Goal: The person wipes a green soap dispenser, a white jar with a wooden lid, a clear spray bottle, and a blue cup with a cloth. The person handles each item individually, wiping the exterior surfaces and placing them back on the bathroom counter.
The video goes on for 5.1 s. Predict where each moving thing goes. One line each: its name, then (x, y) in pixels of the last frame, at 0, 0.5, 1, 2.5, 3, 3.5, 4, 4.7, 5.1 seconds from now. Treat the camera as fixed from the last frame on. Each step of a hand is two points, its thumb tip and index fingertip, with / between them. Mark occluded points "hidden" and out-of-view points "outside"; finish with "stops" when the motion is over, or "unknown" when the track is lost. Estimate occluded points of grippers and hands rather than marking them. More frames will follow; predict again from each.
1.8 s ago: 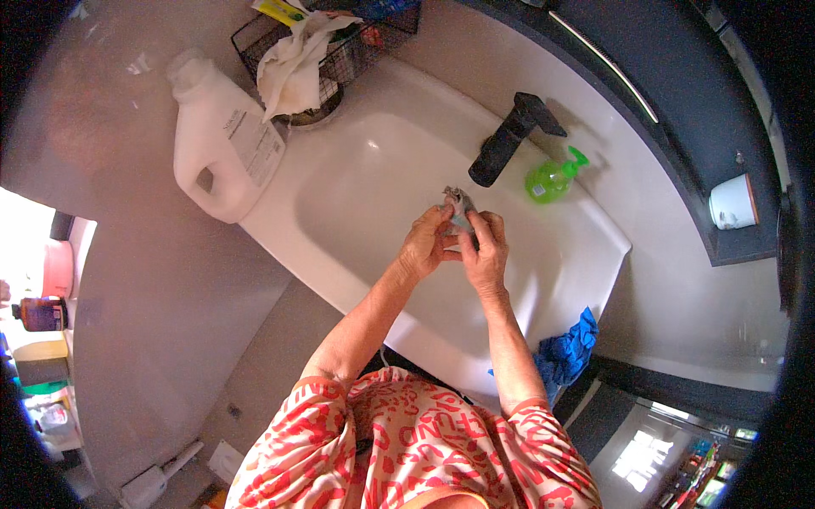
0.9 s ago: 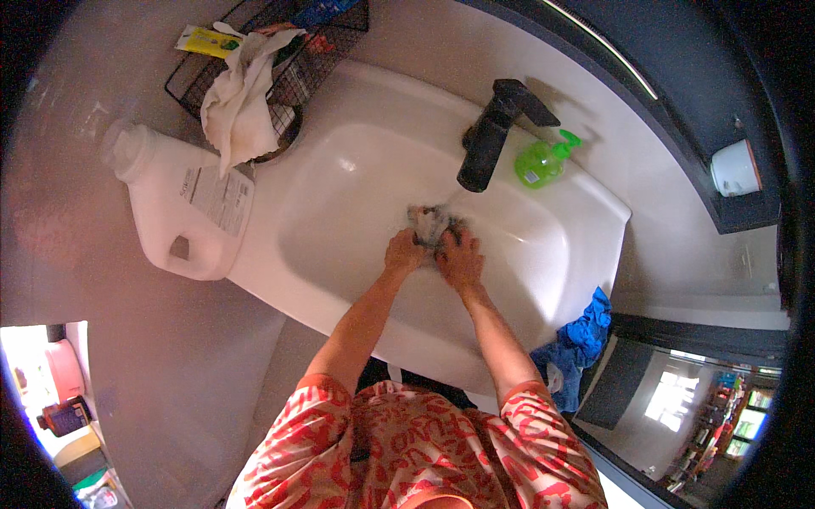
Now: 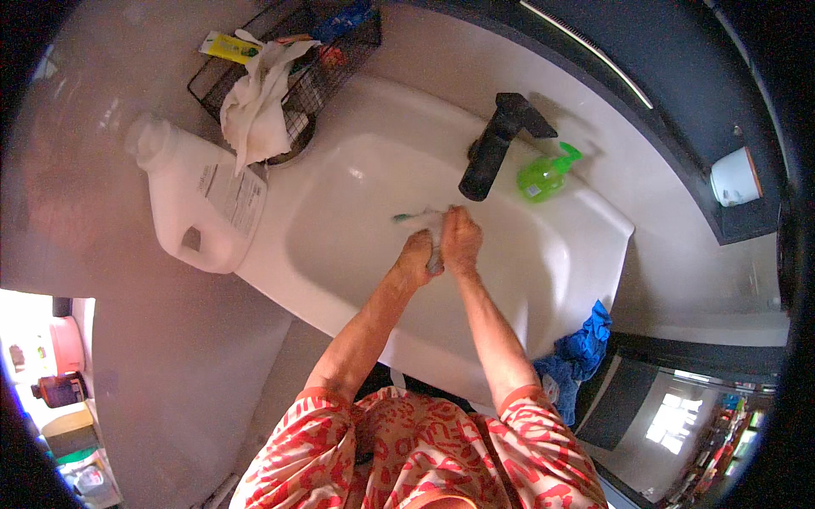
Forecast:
gray patterned cloth: (430, 232) (428, 233) (431, 219) (446, 213) (438, 233) (446, 229) (398, 260) stops
left hand: (445, 238)/(444, 217) (411, 217)/(412, 225) (462, 241)/(456, 229) (454, 221)/(448, 222) (457, 232)/(455, 244) (420, 208)/(438, 214) (390, 237)/(385, 241) (391, 234)/(388, 239) (381, 239)/(377, 240)
right hand: (448, 215)/(447, 214) (447, 245)/(454, 234) (436, 207)/(442, 211) (448, 199)/(449, 206) (444, 222)/(444, 227) (477, 210)/(468, 217) (449, 250)/(446, 232) (461, 256)/(461, 237) (555, 161)/(563, 119)

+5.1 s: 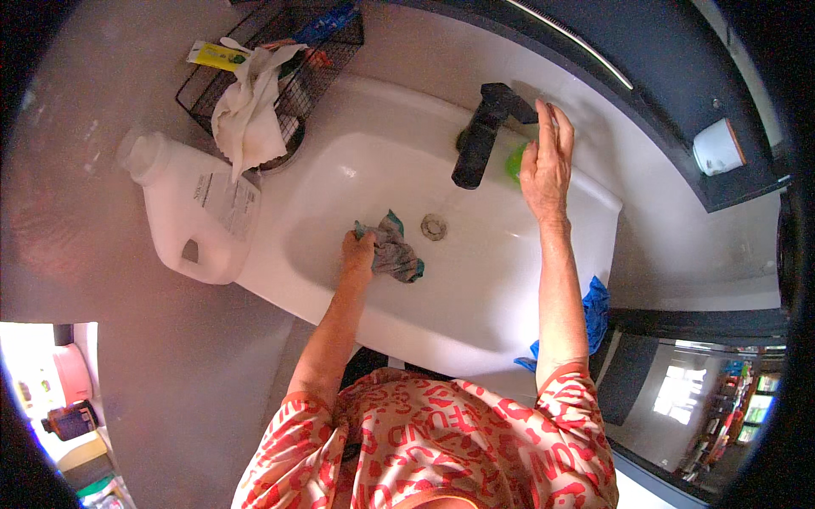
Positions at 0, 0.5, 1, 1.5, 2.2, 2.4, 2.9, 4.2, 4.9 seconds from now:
gray patterned cloth: (392, 249) (395, 245) (395, 244) (402, 242) (391, 223) (403, 233) (402, 225) (386, 240) (393, 232)
left hand: (374, 236)/(370, 237) (376, 237)/(376, 230) (366, 240)/(364, 225) (378, 233)/(376, 224) (386, 205)/(416, 215) (394, 214)/(417, 222) (412, 230)/(423, 235) (418, 248)/(411, 244) (377, 213)/(400, 220)
right hand: (538, 143)/(542, 102) (525, 157)/(538, 111) (513, 193)/(537, 160) (426, 243)/(433, 231) (383, 242)/(389, 230) (365, 244)/(376, 243) (398, 233)/(404, 233) (409, 227)/(412, 229) (387, 246)/(394, 238)

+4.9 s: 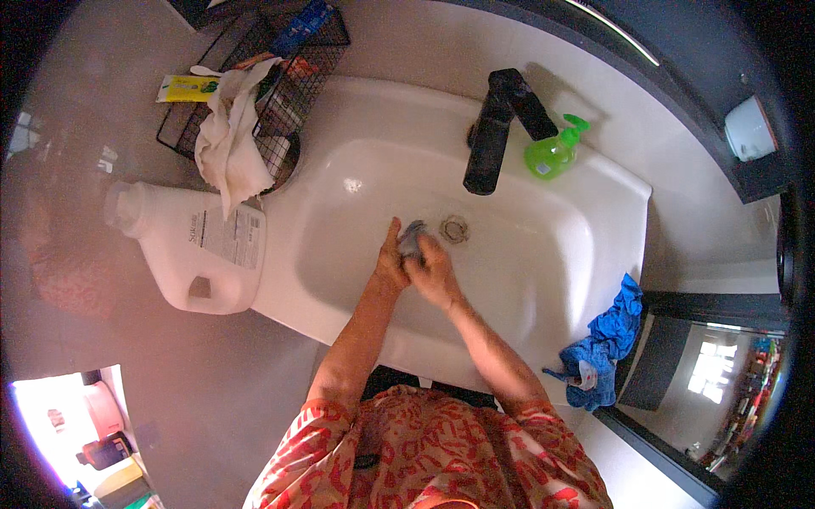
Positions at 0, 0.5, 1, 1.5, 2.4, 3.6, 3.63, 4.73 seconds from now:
gray patterned cloth: (411, 239) (442, 255) (442, 233) (395, 247) (417, 244) (426, 253) (422, 254) hidden
left hand: (393, 219)/(418, 224) (454, 253)/(456, 242) (382, 223)/(397, 231) (395, 224)/(414, 223) (401, 227)/(419, 234) (414, 234)/(431, 243) (412, 234)/(429, 243) (445, 238)/(448, 239)
right hand: (405, 256)/(413, 247) (442, 214)/(444, 226) (493, 225)/(502, 223) (387, 274)/(383, 260) (436, 262)/(435, 245) (437, 259)/(435, 246) (430, 266)/(428, 254) (446, 224)/(453, 223)

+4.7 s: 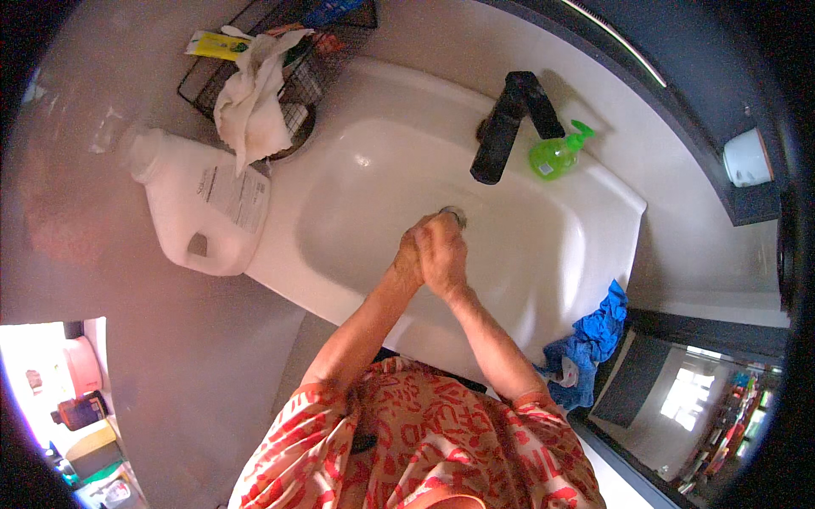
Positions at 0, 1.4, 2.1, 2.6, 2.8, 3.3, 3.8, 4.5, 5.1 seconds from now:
gray patterned cloth: hidden (437, 241) (446, 252) (454, 251) (457, 250) (464, 249) (457, 260) (459, 247) (461, 240)
left hand: (444, 223)/(447, 225) (417, 205)/(448, 213) (463, 274)/(469, 254) (462, 270)/(453, 270) (458, 267)/(451, 258) (474, 274)/(470, 254) (473, 281)/(462, 280) (456, 267)/(447, 261) (460, 261)/(444, 240)
right hand: (447, 210)/(453, 210) (439, 213)/(436, 217) (435, 229)/(436, 226) (437, 211)/(446, 226) (437, 214)/(443, 224) (477, 207)/(473, 227) (449, 218)/(460, 241) (455, 211)/(455, 227) (478, 212)/(466, 221)

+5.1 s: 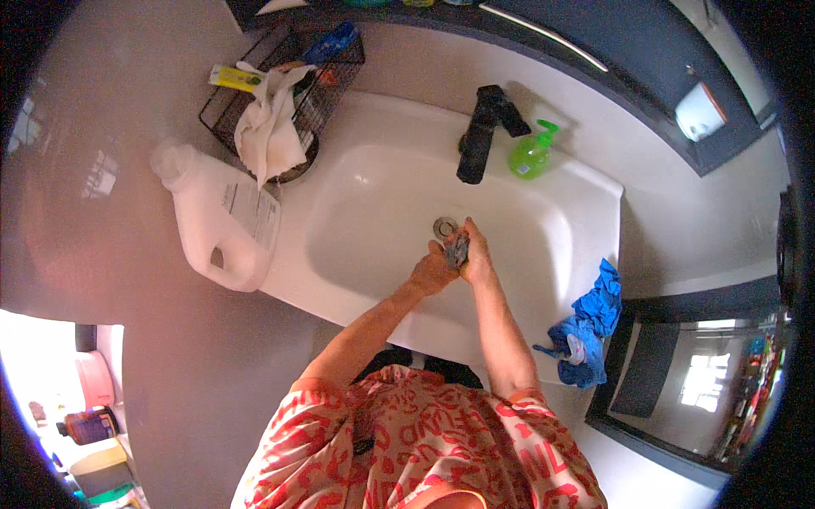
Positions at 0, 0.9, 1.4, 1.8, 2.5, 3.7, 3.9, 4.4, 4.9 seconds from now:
gray patterned cloth: (456, 248) (459, 242) (470, 251) (570, 226) (574, 189) (565, 190) (560, 208) (560, 204) (567, 232)
green soap dispenser: (531, 154) (531, 154) (531, 154) (531, 154) (531, 154) (536, 178) (541, 200) (555, 233) (544, 240)
left hand: (458, 267)/(440, 249) (452, 239)/(450, 228) (451, 219)/(461, 216) (526, 241)/(508, 217) (523, 292)/(524, 284) (554, 193)/(529, 161) (566, 220)/(538, 182) (565, 248)/(533, 200) (556, 264)/(528, 217)
right hand: (468, 220)/(458, 231) (474, 250)/(490, 228) (481, 252)/(481, 230) (579, 221)/(578, 215) (556, 201)/(562, 187) (571, 199)/(577, 182) (561, 220)/(564, 199) (571, 197)/(549, 186) (579, 243)/(563, 216)

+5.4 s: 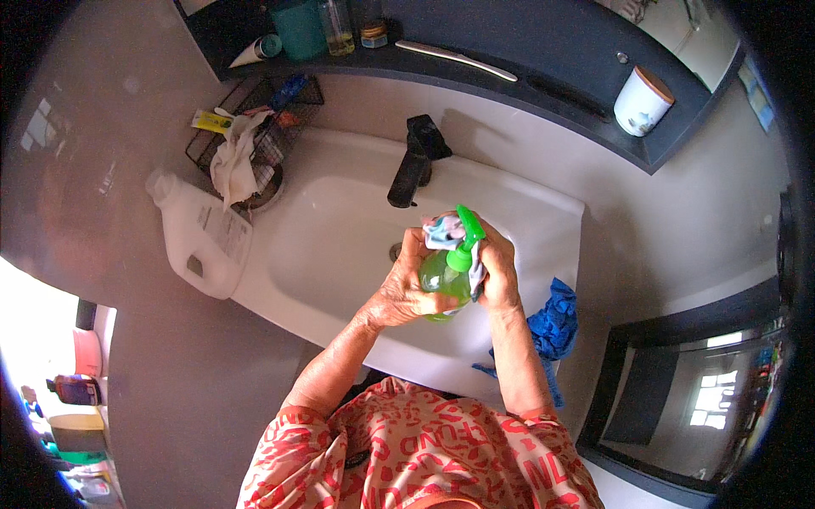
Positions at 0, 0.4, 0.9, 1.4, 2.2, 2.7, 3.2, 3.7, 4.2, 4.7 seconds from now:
gray patterned cloth: (458, 244) (451, 244) (456, 249) (463, 252) (402, 319) (432, 262) (414, 268) (436, 270) (447, 258) (420, 264)
green soap dispenser: (448, 275) (418, 236) (423, 228) (426, 250) (394, 241) (393, 283) (393, 272) (406, 296) (425, 271) (403, 266)
left hand: (457, 300)/(444, 235) (433, 265)/(417, 210) (436, 257)/(410, 192) (447, 290)/(410, 217) (405, 257)/(370, 206) (415, 312)/(391, 234) (420, 300)/(389, 237) (418, 325)/(407, 256) (443, 310)/(420, 241) (424, 313)/(417, 235)
right hand: (476, 238)/(448, 218) (444, 274)/(460, 231) (477, 241)/(449, 217) (476, 243)/(443, 221) (434, 282)/(420, 275) (427, 263)/(439, 234) (413, 277)/(420, 245) (424, 282)/(424, 241) (440, 227)/(445, 222) (411, 273)/(432, 220)

